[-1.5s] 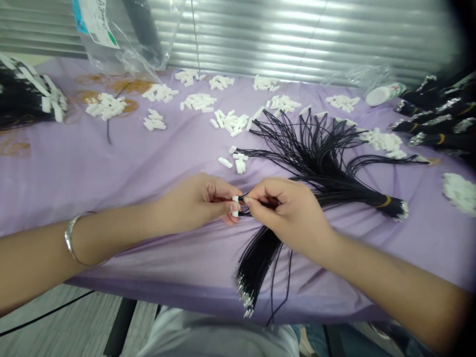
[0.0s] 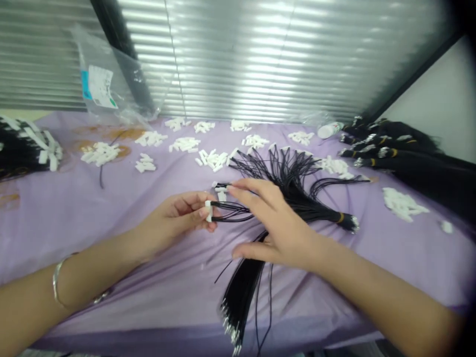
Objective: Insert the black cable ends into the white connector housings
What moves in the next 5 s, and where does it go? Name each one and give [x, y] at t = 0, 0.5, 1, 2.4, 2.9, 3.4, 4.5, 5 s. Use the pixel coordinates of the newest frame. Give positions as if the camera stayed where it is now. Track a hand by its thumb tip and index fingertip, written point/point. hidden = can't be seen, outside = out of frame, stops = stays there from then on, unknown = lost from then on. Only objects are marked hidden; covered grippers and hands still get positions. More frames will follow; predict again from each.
white connector housing with black cables: [209, 210] [279, 125] hidden [233, 155] stops
black cable with metal tip: [227, 205] [292, 155] hidden hidden hidden hidden hidden hidden
black cable with metal tip: hidden hidden hidden hidden hidden [225, 252] [237, 224] [235, 225]
left hand: [214, 210]/[220, 206] [209, 209]/[219, 200] [207, 206]/[220, 204] [217, 219]/[218, 213] [218, 221]/[222, 208] [217, 218]/[220, 208] [218, 223]/[219, 211] [220, 224]/[221, 213]
right hand: [237, 261]/[226, 198] [279, 172]/[271, 172] [258, 187]/[262, 166] [231, 235]/[223, 234] [231, 242]/[228, 245] [225, 251]/[225, 252] [235, 230]/[240, 231] [239, 231]/[240, 234]

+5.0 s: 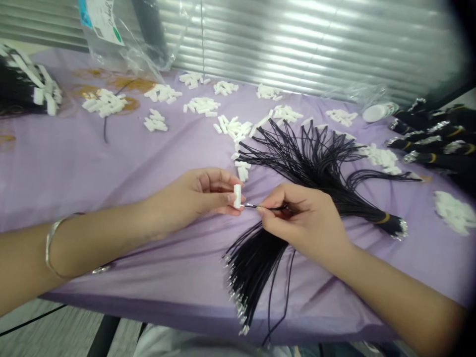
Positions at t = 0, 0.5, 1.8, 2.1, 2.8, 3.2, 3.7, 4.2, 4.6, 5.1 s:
white connector housing: [237, 196] [237, 199] [237, 204] [236, 204] [238, 210] [237, 212] [236, 200] [234, 199] [234, 203] [234, 194]
black cable with metal tip: [259, 206] [259, 208] [255, 212] [253, 212] [253, 216] [251, 218] [243, 210] [250, 207] [247, 212] [247, 200]
left hand: [242, 202]/[243, 190] [243, 204]/[243, 192] [244, 208]/[245, 195] [243, 210]/[246, 199] [244, 214]/[247, 210] [244, 213]/[248, 211] [242, 205]/[246, 196] [242, 207]/[245, 195] [243, 207]/[246, 198] [240, 196]/[245, 188]
right hand: [262, 214]/[265, 217] [261, 216]/[263, 218] [258, 216]/[255, 219] [259, 219]/[255, 221] [251, 218]/[246, 221] [250, 218]/[245, 220] [246, 233]/[243, 238] [258, 214]/[263, 220] [255, 215]/[258, 222] [247, 229]/[244, 222]

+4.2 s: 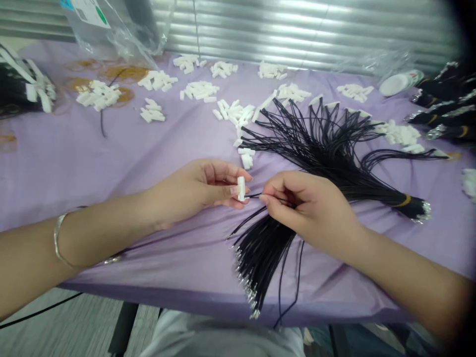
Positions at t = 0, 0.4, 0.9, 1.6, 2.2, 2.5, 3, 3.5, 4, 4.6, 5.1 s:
white connector housing: [241, 188] [240, 192] [240, 183] [243, 190] [245, 192] [246, 194] [245, 193] [245, 194] [245, 196] stops
black cable with metal tip: [258, 196] [255, 201] [255, 189] [261, 201] [262, 204] [262, 205] [262, 205] [262, 206] [262, 207] stops
left hand: [250, 197]/[252, 184] [251, 196]/[253, 187] [247, 185]/[252, 176] [250, 193]/[257, 185] [250, 197]/[259, 185] [251, 197]/[260, 186] [251, 196]/[259, 186] [251, 196]/[261, 187] [252, 199]/[263, 192] [251, 201]/[264, 193] [249, 203]/[262, 194]
right hand: [267, 202]/[273, 209] [263, 204]/[267, 211] [256, 218]/[252, 212] [269, 195]/[272, 205] [274, 194]/[275, 199] [276, 194]/[274, 199] [279, 197]/[276, 202] [278, 195]/[278, 202] [275, 197]/[273, 203] [270, 196]/[266, 202] [270, 197]/[265, 202]

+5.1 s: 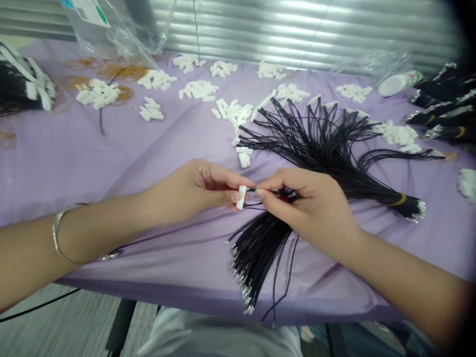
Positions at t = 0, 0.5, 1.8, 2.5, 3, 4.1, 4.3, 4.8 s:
white connector housing: [242, 196] [239, 199] [245, 192] [242, 191] [244, 198] [240, 184] [237, 168] [236, 177]
black cable with metal tip: [256, 206] [253, 206] [259, 203] [256, 201] [258, 205] [257, 195] [257, 179] [258, 184]
black cable with metal tip: [260, 190] [258, 192] [268, 185] [256, 185] [258, 193] [260, 179] [258, 164] [258, 175]
left hand: [244, 199]/[257, 191] [247, 191]/[249, 188] [250, 185]/[247, 182] [247, 192]/[250, 185] [251, 199]/[248, 193] [246, 181]/[252, 163] [240, 171]/[248, 156] [236, 183]/[248, 175]
right hand: [265, 194]/[260, 199] [257, 195]/[253, 199] [261, 188]/[256, 193] [270, 187]/[259, 188] [259, 193]/[257, 199] [265, 189]/[258, 181] [252, 228]/[248, 226] [254, 234]/[256, 239]

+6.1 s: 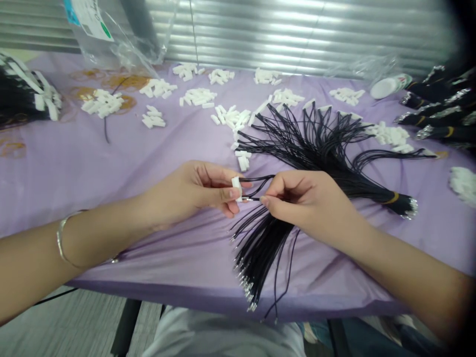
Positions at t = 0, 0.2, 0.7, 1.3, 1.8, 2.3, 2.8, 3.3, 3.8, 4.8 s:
white connector housing: [237, 188] [237, 189] [237, 190] [238, 193] [237, 191] [236, 191] [236, 188] [238, 188] [241, 191] [233, 173]
black cable with metal tip: [254, 178] [255, 180] [254, 179] [255, 184] [254, 182] [254, 182] [253, 179] [256, 178] [257, 180] [253, 165]
black cable with metal tip: [260, 199] [259, 199] [259, 203] [258, 201] [257, 201] [255, 198] [251, 197] [252, 197] [255, 197] [253, 185]
left hand: [246, 194]/[246, 199] [246, 196]/[247, 200] [244, 197]/[250, 195] [245, 199]/[247, 202] [244, 199]/[249, 196] [245, 199]/[248, 198] [249, 195]/[248, 194] [247, 193]/[253, 194] [248, 197]/[253, 191] [239, 175]/[239, 177]
right hand: [263, 202]/[270, 208] [263, 204]/[269, 208] [265, 209]/[267, 211] [263, 208]/[267, 211] [264, 206]/[264, 210] [258, 201]/[259, 209] [251, 199]/[251, 208] [256, 200]/[254, 201] [261, 199]/[259, 204] [257, 223]/[250, 223]

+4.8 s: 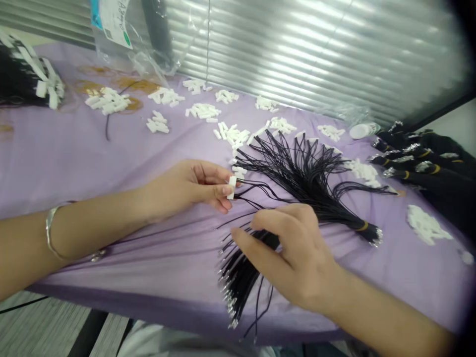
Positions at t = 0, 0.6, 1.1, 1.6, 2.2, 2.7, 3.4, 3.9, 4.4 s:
white connector housing: [232, 187] [229, 183] [233, 202] [231, 207] [233, 208] [233, 210] [232, 196] [230, 197] [234, 205]
black cable with metal tip: [251, 183] [250, 180] [248, 200] [246, 202] [248, 200] [249, 196] [250, 189] [247, 190] [248, 198]
black cable with metal tip: [249, 201] [247, 195] [249, 211] [246, 217] [248, 215] [247, 217] [248, 204] [242, 204] [246, 214]
black cable with metal tip: hidden [240, 238] [262, 203] [254, 205] [259, 190] [254, 207] [250, 193] [247, 193] [248, 200]
black cable with metal tip: hidden hidden hidden hidden hidden hidden [233, 244] [249, 212] [254, 205]
left hand: [237, 191]/[237, 193] [237, 186]/[235, 189] [243, 204]/[248, 204] [241, 212]/[246, 212] [242, 210]/[245, 199] [241, 212]/[238, 209] [236, 200]/[237, 196] [235, 199]/[236, 195] [241, 210]/[238, 207]
right hand: [249, 238]/[241, 237] [245, 236]/[246, 240] [262, 210]/[264, 215] [255, 212]/[255, 216] [264, 196]/[259, 196] [259, 210]/[253, 214] [243, 237]/[236, 234] [251, 213]/[246, 216] [256, 207]/[254, 213]

